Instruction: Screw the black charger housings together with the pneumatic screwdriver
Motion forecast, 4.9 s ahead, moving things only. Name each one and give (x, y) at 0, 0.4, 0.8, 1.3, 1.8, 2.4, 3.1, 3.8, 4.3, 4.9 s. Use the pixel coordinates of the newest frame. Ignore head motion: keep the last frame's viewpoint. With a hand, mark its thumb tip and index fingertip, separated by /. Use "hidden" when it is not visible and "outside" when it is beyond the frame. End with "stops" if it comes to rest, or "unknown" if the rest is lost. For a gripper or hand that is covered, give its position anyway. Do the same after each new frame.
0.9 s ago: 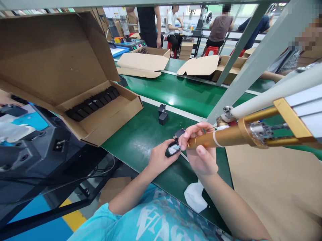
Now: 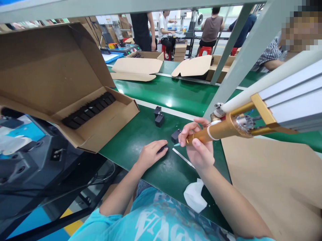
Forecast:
gold and silver pneumatic tool: (241, 125) (241, 124) (242, 121) (245, 118) (245, 118) (239, 118) (241, 120) (232, 118) (242, 123) (240, 128)
black charger housing: (163, 147) (166, 147) (161, 149) (156, 138) (164, 118) (164, 113) (165, 92) (125, 88) stops
black charger housing: hidden hidden hidden (195, 93) (195, 93) (195, 93) (195, 93) (183, 106) (153, 152) (152, 162)
left hand: (166, 149)/(168, 144) (167, 148)/(168, 142) (163, 140)/(164, 132) (153, 129)/(164, 125) (166, 123)/(165, 115) (167, 119)/(162, 101) (166, 100)/(160, 85) (169, 117)/(171, 103) (157, 155)/(165, 137) (169, 159)/(165, 148)
right hand: (194, 140)/(197, 122) (193, 139)/(197, 121) (196, 137)/(199, 120) (202, 131)/(207, 116) (205, 128)/(209, 116) (206, 127)/(208, 116) (205, 126)/(208, 117) (205, 130)/(204, 117) (202, 132)/(203, 122) unknown

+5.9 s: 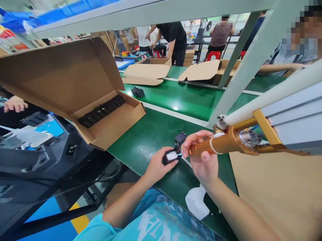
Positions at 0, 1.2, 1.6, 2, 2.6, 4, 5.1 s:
gold and silver pneumatic tool: (247, 139) (248, 141) (248, 142) (248, 137) (249, 134) (249, 133) (250, 122)
black charger housing: (171, 156) (177, 157) (178, 156) (167, 151) (165, 147) (171, 151) (157, 118)
left hand: (176, 161)/(174, 151) (185, 162)/(181, 151) (188, 163)/(183, 149) (173, 156)/(170, 148) (169, 149)/(172, 144) (170, 155)/(168, 146) (181, 142)/(183, 131)
right hand: (205, 152)/(200, 136) (203, 154)/(197, 139) (204, 155)/(196, 141) (204, 153)/(200, 133) (204, 147)/(202, 130) (204, 143)/(203, 130) (211, 134)/(215, 127)

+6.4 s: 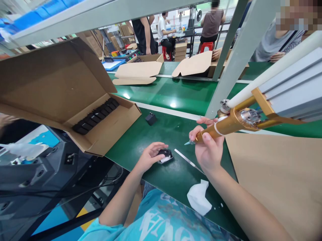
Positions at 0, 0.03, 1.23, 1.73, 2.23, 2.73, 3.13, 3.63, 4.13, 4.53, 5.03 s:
gold and silver pneumatic tool: (247, 118) (247, 118) (244, 132) (242, 132) (245, 134) (244, 131) (243, 130) (243, 129) (242, 127) (243, 122) (245, 120)
black charger housing: (165, 156) (165, 156) (168, 155) (177, 157) (179, 156) (164, 152) (166, 149) (168, 153) (170, 152) (162, 152) (152, 138)
left hand: (165, 155)/(164, 145) (164, 154)/(164, 145) (175, 158)/(171, 149) (182, 161)/(178, 153) (185, 160)/(180, 150) (170, 157)/(168, 147) (169, 149)/(174, 142) (172, 152)/(175, 146) (172, 153)/(172, 145) (159, 142)/(166, 135) (149, 129)/(153, 121)
right hand: (203, 133)/(212, 125) (203, 134)/(212, 125) (195, 147)/(193, 136) (193, 148)/(192, 135) (193, 149)/(191, 137) (195, 149)/(195, 132) (196, 147)/(196, 131) (194, 145)/(195, 131) (195, 143)/(196, 129) (199, 138)/(202, 124) (203, 135)/(205, 121)

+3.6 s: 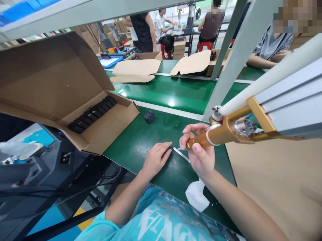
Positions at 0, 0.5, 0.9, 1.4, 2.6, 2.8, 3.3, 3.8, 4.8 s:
gold and silver pneumatic tool: (241, 128) (239, 126) (241, 120) (242, 119) (243, 116) (240, 118) (243, 120) (250, 120) (249, 118)
black charger housing: (167, 151) (168, 151) (161, 150) (152, 137) (155, 122) (152, 119) (147, 111) stops
black charger housing: (149, 117) (149, 117) (149, 117) (149, 117) (149, 115) (148, 113) (144, 108) stops
black charger housing: hidden hidden hidden hidden hidden hidden (209, 96) (189, 101) (163, 150)
left hand: (170, 151)/(173, 144) (170, 152)/(170, 143) (158, 140)/(165, 133) (148, 128)/(152, 119) (159, 124)/(159, 115) (155, 120)/(154, 111) (183, 109)/(180, 94) (194, 116)/(194, 95) (172, 152)/(174, 146)
right hand: (193, 144)/(193, 129) (193, 141)/(195, 128) (197, 137)/(200, 123) (201, 133)/(203, 120) (202, 131)/(204, 118) (202, 130)/(204, 118) (203, 131)/(206, 118) (203, 131)/(206, 117) (200, 132)/(204, 120)

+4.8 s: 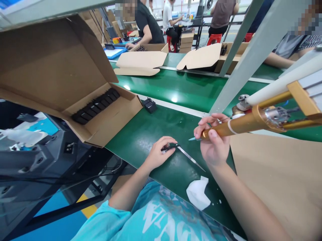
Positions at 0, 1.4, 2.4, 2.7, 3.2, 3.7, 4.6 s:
gold and silver pneumatic tool: (269, 116) (268, 118) (271, 128) (271, 128) (268, 131) (269, 131) (263, 133)
black charger housing: (168, 147) (167, 150) (163, 150) (169, 150) (174, 146) (173, 147) (184, 150)
left hand: (175, 149)/(177, 142) (171, 158)/(168, 137) (167, 156)/(165, 147) (172, 156)/(170, 146) (177, 153)/(174, 144) (177, 153)/(174, 144) (189, 155)/(184, 142)
right hand: (209, 129)/(214, 117) (207, 130)/(211, 118) (204, 137)/(207, 123) (203, 140)/(205, 124) (203, 143)/(204, 129) (203, 143)/(203, 129) (201, 146)/(200, 137)

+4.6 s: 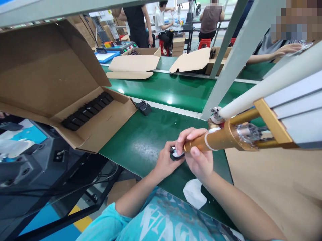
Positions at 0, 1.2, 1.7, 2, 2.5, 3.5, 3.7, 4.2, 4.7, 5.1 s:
gold and silver pneumatic tool: (244, 134) (247, 131) (246, 131) (246, 131) (247, 131) (249, 119) stops
black charger housing: (177, 153) (155, 149) (150, 150) (150, 150) (150, 148) (153, 149) (152, 141) (151, 143) (151, 141) (154, 143)
left hand: (184, 156)/(179, 144) (161, 153)/(151, 139) (154, 153)/(150, 142) (154, 153)/(151, 143) (155, 154)/(152, 147) (156, 149)/(159, 146) (153, 142)/(158, 136) (158, 143)/(159, 138) (156, 141)/(159, 139) (158, 147)/(159, 137)
right hand: (192, 149)/(190, 139) (195, 143)/(195, 129) (196, 144)/(195, 129) (195, 144)/(195, 129) (196, 142)/(195, 130) (200, 134)/(208, 119) (198, 134)/(205, 118) stops

